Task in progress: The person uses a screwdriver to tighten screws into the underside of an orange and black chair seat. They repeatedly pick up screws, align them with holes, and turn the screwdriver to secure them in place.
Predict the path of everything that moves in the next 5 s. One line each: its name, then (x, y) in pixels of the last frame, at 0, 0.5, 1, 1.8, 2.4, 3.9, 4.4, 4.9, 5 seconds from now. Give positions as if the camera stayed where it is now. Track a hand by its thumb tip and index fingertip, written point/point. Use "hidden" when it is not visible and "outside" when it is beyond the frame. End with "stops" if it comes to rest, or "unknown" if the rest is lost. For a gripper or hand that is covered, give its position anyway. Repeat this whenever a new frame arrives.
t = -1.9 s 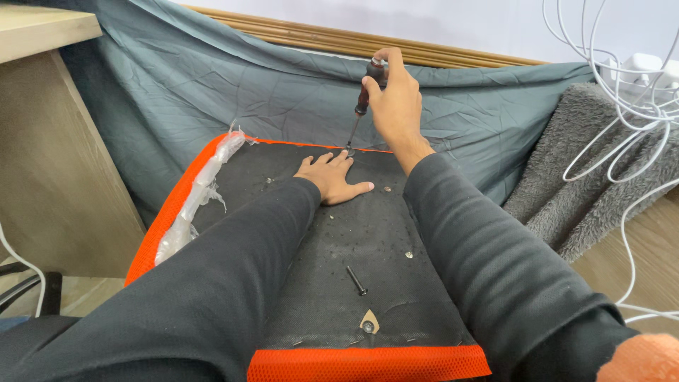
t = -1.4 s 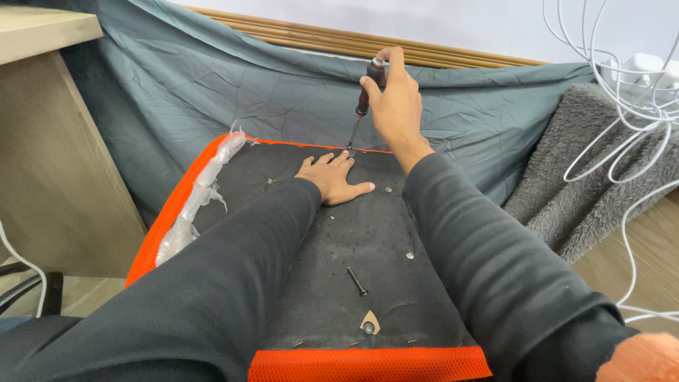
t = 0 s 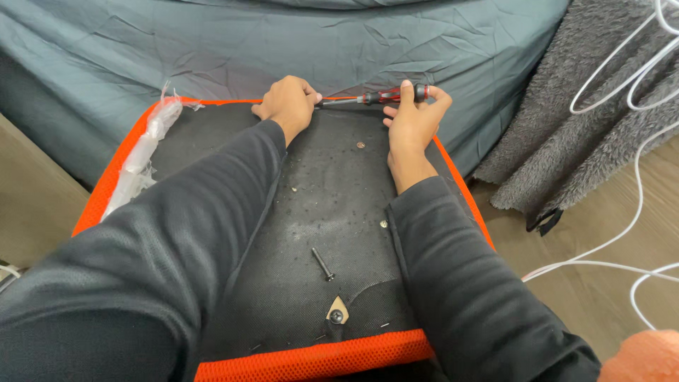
red and black screwdriver: (372, 98) (380, 102) (378, 115) (344, 166) (347, 174) (352, 181) stops
left hand: (316, 97)/(312, 101) (313, 97)/(311, 102) (313, 99)/(312, 100) (313, 100)/(311, 99) (310, 102)/(314, 100) (319, 113)/(315, 111) stops
right hand: (406, 83)/(424, 88) (414, 83)/(429, 90) (414, 83)/(427, 87) (336, 124)/(350, 121) (336, 125)/(346, 132) (321, 116)/(321, 90) (320, 121)/(323, 93) (320, 121)/(324, 100) (320, 121)/(325, 99)

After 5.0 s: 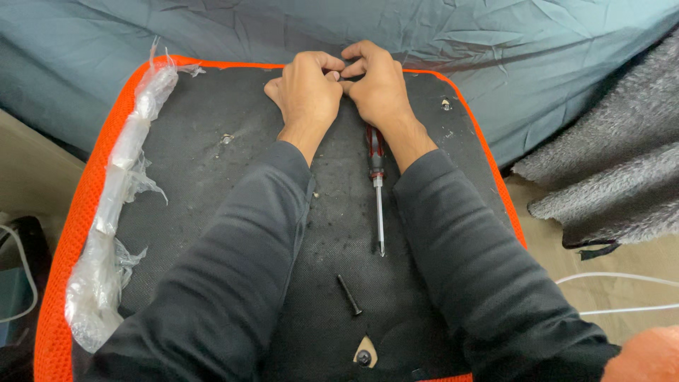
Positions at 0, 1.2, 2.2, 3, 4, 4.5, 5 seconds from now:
red and black screwdriver: (377, 177) (377, 177) (377, 177) (374, 173) (417, 78) (414, 72) (415, 72)
black screw: hidden hidden hidden (319, 55) (328, 67) (329, 61) (325, 57)
left hand: (336, 72)/(337, 69) (333, 66)/(337, 64) (334, 58)/(327, 49) (329, 61)/(323, 48) (323, 63)/(321, 57) (319, 57)/(326, 55) (327, 59)/(319, 52)
right hand: (338, 84)/(347, 54) (340, 80)/(348, 55) (353, 104)/(371, 83) (376, 111)/(379, 111) (489, 54)/(473, 71) (492, 49)/(474, 62) (494, 49)/(474, 65)

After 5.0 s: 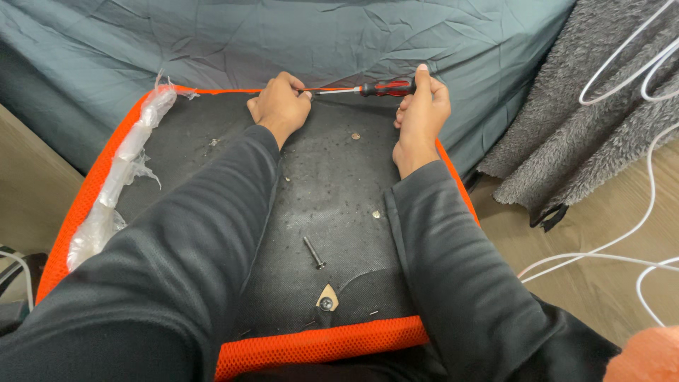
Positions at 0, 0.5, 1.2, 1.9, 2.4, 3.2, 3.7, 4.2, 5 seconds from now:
red and black screwdriver: (368, 90) (368, 90) (372, 95) (370, 91) (372, 94) (317, 148) (286, 181) stops
right hand: (423, 66)/(415, 81) (426, 65)/(416, 81) (426, 65)/(415, 82) (425, 65)/(414, 81) (425, 65)/(415, 81) (353, 90)/(352, 107) (307, 136)/(326, 147) (301, 138)/(320, 146) (302, 134)/(320, 144)

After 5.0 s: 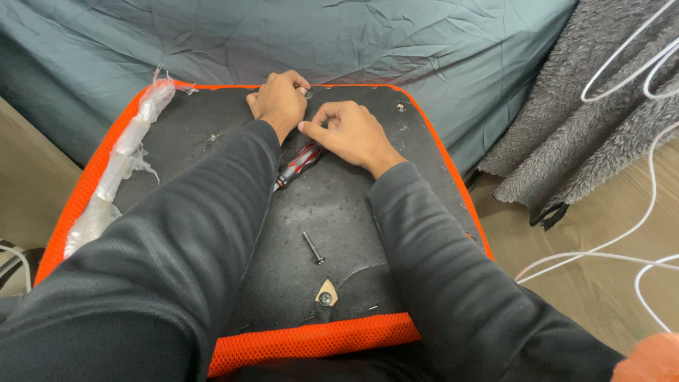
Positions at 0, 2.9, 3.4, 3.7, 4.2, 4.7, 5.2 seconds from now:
red and black screwdriver: (284, 177) (284, 177) (284, 177) (284, 177) (284, 177) (286, 182) (313, 154)
left hand: (301, 90)/(305, 92) (305, 103)/(309, 94) (308, 100)/(307, 91) (312, 100)/(304, 87) (307, 100)/(308, 87) (304, 98)/(308, 86) (309, 95)/(306, 81)

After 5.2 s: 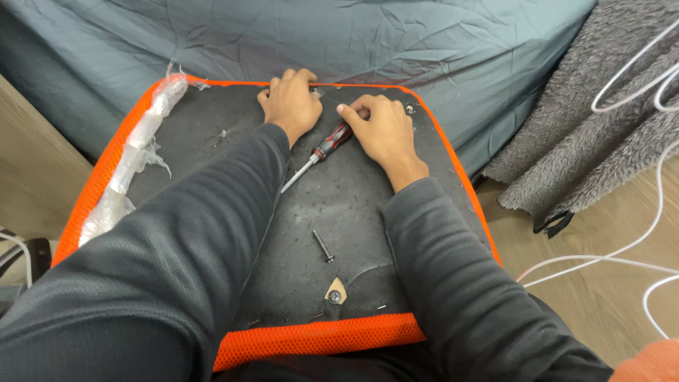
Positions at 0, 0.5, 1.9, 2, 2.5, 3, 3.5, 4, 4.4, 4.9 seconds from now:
red and black screwdriver: (319, 154) (317, 156) (380, 81) (377, 82) (369, 82) (365, 82) (369, 86) (370, 87) (371, 88) (379, 90)
right hand: (337, 111)/(350, 118) (334, 123)/(362, 122) (414, 72)/(417, 71) (408, 69)/(413, 68) (394, 69)/(401, 61) (394, 67)/(400, 62) (405, 72)/(410, 71) (406, 72)/(410, 70) (407, 70)/(408, 71) (422, 73)/(418, 79)

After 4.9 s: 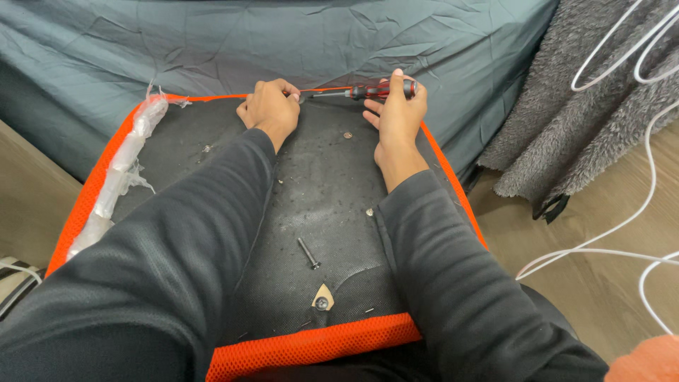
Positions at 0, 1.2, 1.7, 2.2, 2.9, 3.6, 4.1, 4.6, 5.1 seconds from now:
red and black screwdriver: (360, 92) (349, 88) stops
left hand: (295, 98)/(297, 99) (300, 104)/(300, 98) (304, 106)/(295, 96) stops
right hand: (398, 71)/(396, 78) (382, 68)/(381, 71) (365, 75)/(381, 66) (374, 72)/(384, 67) (376, 72)/(385, 68) (370, 71)/(379, 64) stops

